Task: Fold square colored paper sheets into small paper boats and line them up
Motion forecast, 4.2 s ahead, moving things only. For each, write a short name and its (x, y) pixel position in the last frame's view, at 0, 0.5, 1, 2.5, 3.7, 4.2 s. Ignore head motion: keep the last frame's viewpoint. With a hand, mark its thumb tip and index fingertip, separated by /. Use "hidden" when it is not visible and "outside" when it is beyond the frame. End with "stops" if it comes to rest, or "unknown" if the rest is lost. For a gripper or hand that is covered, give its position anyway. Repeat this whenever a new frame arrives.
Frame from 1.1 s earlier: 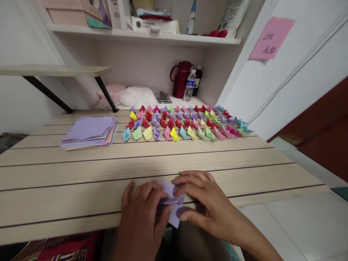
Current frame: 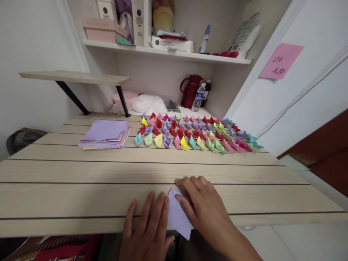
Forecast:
folded lavender paper sheet: (177, 213) (179, 211) (182, 209) (178, 210) (205, 205) (197, 207)
left hand: (164, 223)/(170, 202) (158, 222)/(176, 205) (158, 223)/(176, 204) (158, 225)/(179, 203) (187, 204)/(184, 215) (184, 185)/(189, 191)
right hand: (179, 195)/(177, 188) (184, 192)/(175, 186) (204, 226)/(192, 225) (183, 240)/(181, 204) (254, 241)/(247, 208) (205, 238)/(196, 204)

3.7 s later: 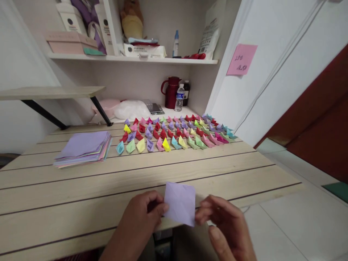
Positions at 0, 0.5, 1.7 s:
left hand: (166, 205)/(164, 216) (164, 188)/(169, 192) (162, 211)/(165, 206)
right hand: (216, 228)/(212, 199) (184, 234)/(175, 203) (185, 208)/(182, 206)

